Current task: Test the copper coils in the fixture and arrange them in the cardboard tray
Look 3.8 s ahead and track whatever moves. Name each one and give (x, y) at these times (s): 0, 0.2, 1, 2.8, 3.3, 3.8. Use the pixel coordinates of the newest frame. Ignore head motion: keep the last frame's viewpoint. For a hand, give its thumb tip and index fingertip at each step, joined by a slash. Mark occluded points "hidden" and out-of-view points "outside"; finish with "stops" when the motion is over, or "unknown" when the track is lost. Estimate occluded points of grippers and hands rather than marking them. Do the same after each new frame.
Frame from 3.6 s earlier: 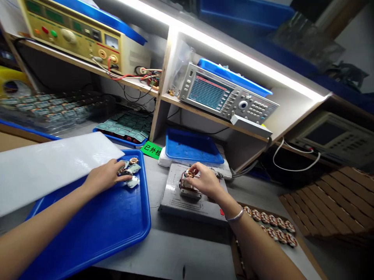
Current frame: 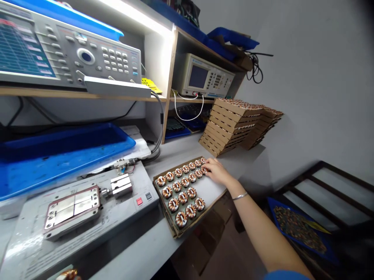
copper coil on green board: hidden hidden outside (194, 168) (198, 187) (199, 188)
right hand: (205, 172)/(200, 169) (206, 172)/(201, 169) outside (191, 174)/(185, 161) (201, 190)/(194, 183) (201, 189)/(194, 182)

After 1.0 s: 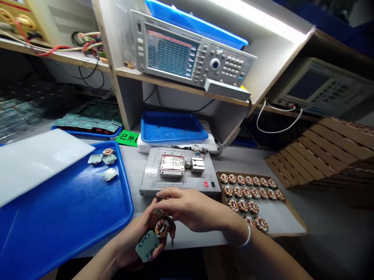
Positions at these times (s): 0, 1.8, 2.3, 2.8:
copper coil on green board: (163, 208) (271, 184) (264, 205) (264, 206)
copper coil on green board: (162, 227) hidden hidden (162, 216)
copper coil on green board: (147, 246) hidden hidden (151, 233)
right hand: (175, 214)/(155, 211) (266, 188)/(264, 173) (268, 210)/(262, 199) (271, 210)/(263, 198)

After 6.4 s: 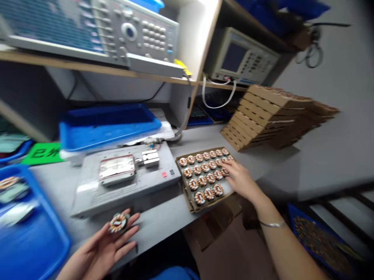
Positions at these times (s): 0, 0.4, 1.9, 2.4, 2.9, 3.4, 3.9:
copper coil on green board: (118, 223) (103, 238) (181, 146) (232, 168) stops
copper coil on green board: (16, 213) (16, 213) (16, 213) (16, 213) (16, 213) (14, 215) (59, 222)
left hand: (109, 223)/(126, 212) (96, 232)/(119, 226) unknown
right hand: (227, 174)/(218, 163) (102, 252)/(74, 246) (181, 153)/(179, 135) (233, 171)/(226, 163) (234, 172)/(229, 162) (179, 167)/(171, 158) (46, 250)/(14, 231)

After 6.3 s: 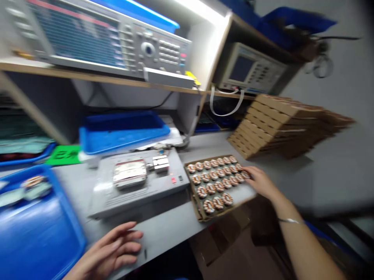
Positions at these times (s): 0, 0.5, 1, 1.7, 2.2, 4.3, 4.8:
copper coil on green board: (33, 182) hidden hidden (17, 250) (128, 159) (135, 165) (241, 194)
copper coil on green board: (38, 191) (36, 199) (33, 208) (66, 224) (95, 238) hidden hidden
copper coil on green board: (11, 198) hidden hidden (38, 279) (82, 265) hidden hidden
right hand: (246, 177)/(241, 170) (232, 171)/(227, 164) unknown

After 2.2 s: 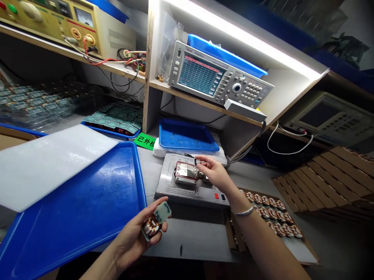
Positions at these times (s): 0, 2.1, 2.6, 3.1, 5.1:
copper coil on green board: (198, 163) (200, 169) (295, 249) (287, 247) (287, 247)
copper coil on green board: (162, 212) hidden hidden (175, 225) (203, 169)
copper coil on green board: (151, 226) hidden hidden (165, 241) hidden
right hand: (197, 166)/(194, 158) (202, 172)/(199, 164) (297, 253)/(284, 237) (301, 255)/(282, 239) (205, 174)/(202, 165)

